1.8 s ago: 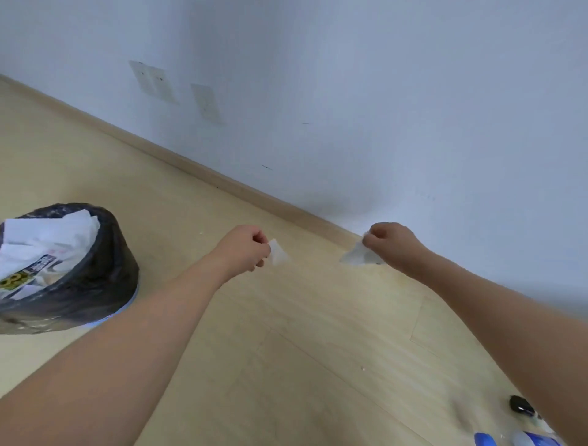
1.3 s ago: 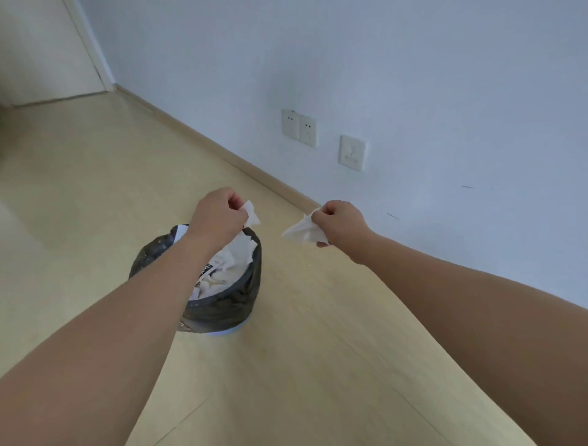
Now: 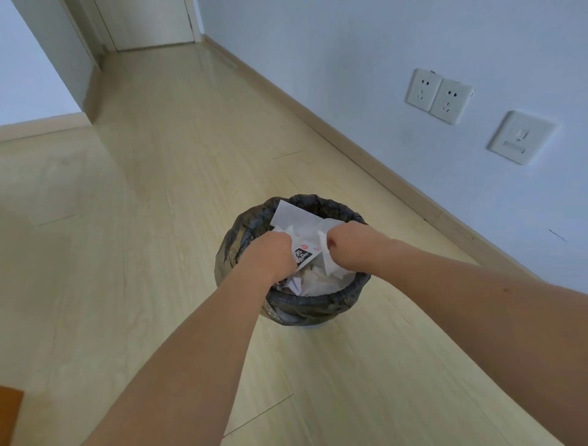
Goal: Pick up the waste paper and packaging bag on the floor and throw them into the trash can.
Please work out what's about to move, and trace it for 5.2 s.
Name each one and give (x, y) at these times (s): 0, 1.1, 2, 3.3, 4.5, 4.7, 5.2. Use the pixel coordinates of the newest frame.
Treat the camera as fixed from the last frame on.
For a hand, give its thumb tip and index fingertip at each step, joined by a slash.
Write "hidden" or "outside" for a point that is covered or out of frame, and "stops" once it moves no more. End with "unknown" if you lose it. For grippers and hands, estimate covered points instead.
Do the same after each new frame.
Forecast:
larger white tissue piece: (329, 253) (340, 248) stops
left hand: (286, 253)/(284, 256) outside outside (442, 337)/(438, 341) (431, 303)/(427, 308) (425, 311)/(420, 316) (424, 311)/(418, 318)
right hand: (337, 240)/(338, 251) outside outside (501, 348)/(496, 349) (473, 301)/(467, 304) (471, 301)/(467, 304) (515, 306)/(510, 308)

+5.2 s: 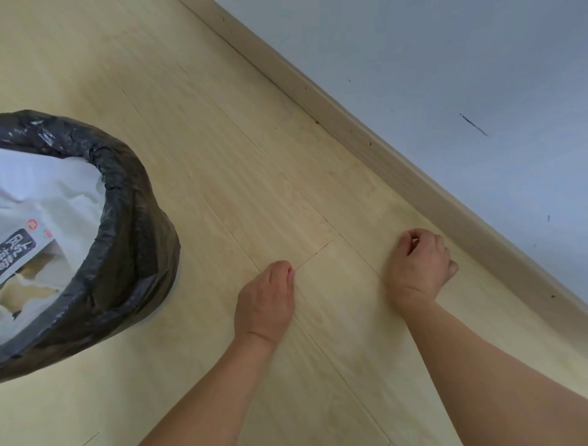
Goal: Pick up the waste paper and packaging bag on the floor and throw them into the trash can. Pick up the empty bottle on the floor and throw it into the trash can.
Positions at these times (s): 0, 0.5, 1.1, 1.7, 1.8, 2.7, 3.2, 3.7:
left hand: (288, 270)/(285, 277) (288, 269)/(285, 278) (288, 266)/(284, 271) outside outside outside outside unknown
right hand: (410, 235)/(407, 236) (402, 227)/(397, 229) (412, 283)/(409, 290) (53, 198)/(76, 215) (12, 212)/(47, 228) (44, 198)/(64, 156) outside unknown

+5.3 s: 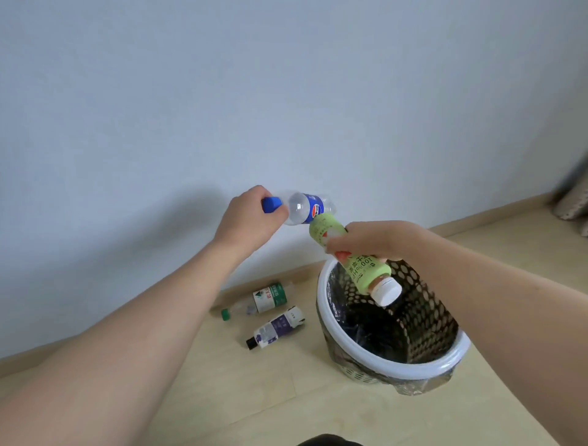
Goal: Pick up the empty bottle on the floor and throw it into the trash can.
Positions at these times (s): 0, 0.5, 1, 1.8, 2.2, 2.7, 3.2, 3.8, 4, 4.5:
clear bottle with blue cap and label: (303, 208) (382, 294) (366, 315) (365, 308) stops
green juice bottle with white cap: (354, 257) (383, 306) (402, 337) (403, 329) stops
clear bottle with green cap and label: (259, 302) (259, 302) (259, 302) (259, 302) (270, 298) (252, 290) (298, 208) (376, 281) (371, 295) (355, 320)
purple and white bottle with black cap: (277, 328) (277, 328) (277, 328) (277, 328) (292, 338) (281, 343) (350, 252) (398, 259) (397, 278) (386, 293)
left hand: (282, 207)/(273, 209) (380, 280)/(376, 274) (363, 294)/(367, 292) (237, 296)/(238, 291) (238, 314)/(234, 306) (219, 300)/(216, 303) (268, 206)/(268, 200) (382, 247)/(368, 242) (386, 263)/(376, 256) (364, 299)/(361, 292)

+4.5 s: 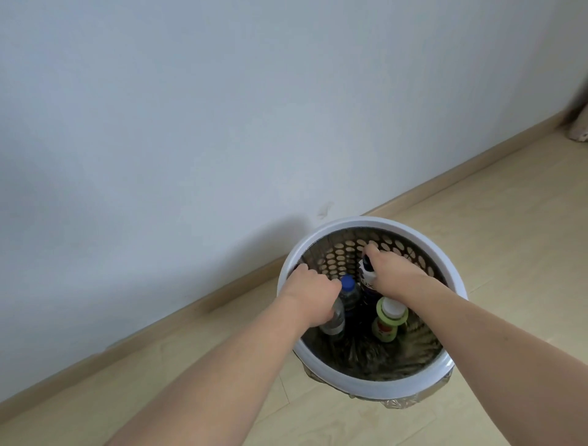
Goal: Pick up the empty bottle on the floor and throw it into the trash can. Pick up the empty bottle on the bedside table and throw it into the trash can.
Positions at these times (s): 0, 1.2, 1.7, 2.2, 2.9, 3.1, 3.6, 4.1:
left hand: (331, 298)/(326, 290) outside unknown
right hand: (374, 276)/(367, 256) outside unknown

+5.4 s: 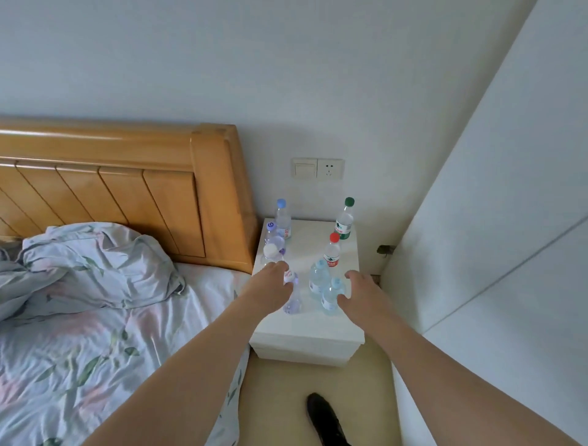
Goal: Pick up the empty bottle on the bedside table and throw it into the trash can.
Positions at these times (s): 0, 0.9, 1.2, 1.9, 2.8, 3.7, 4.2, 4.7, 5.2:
clear lilac-tinted bottle: (291, 294) (266, 321) outside hidden hidden hidden hidden hidden hidden
clear light-blue bottle: (333, 296) (306, 308) (211, 430) hidden hidden hidden hidden hidden hidden
left hand: (289, 278)/(287, 269) (263, 309)/(256, 304) outside unknown
right hand: (341, 294)/(346, 276) (302, 304)/(305, 294) outside/(188, 420) unknown

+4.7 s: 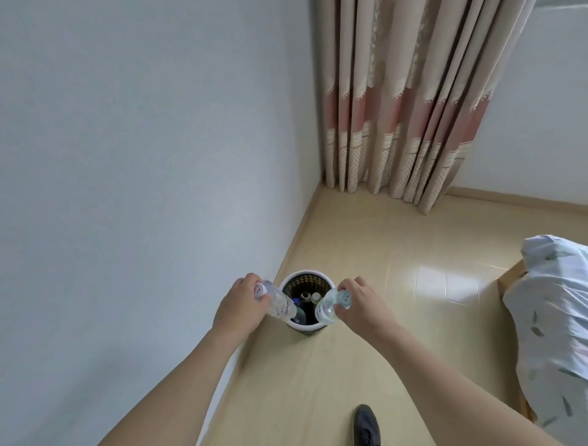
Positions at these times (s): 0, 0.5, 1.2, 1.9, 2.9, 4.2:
clear lilac-tinted bottle: (277, 302) (303, 282) (309, 298) hidden hidden hidden
clear light-blue bottle: (331, 306) (316, 279) (318, 298) hidden hidden hidden
left hand: (266, 292)/(261, 289) (301, 280)/(300, 276) (306, 297)/(305, 294) (436, 253)/(438, 241) unknown
right hand: (337, 303)/(339, 291) (318, 280)/(319, 273) (322, 297)/(322, 291) (490, 305)/(505, 280) unknown

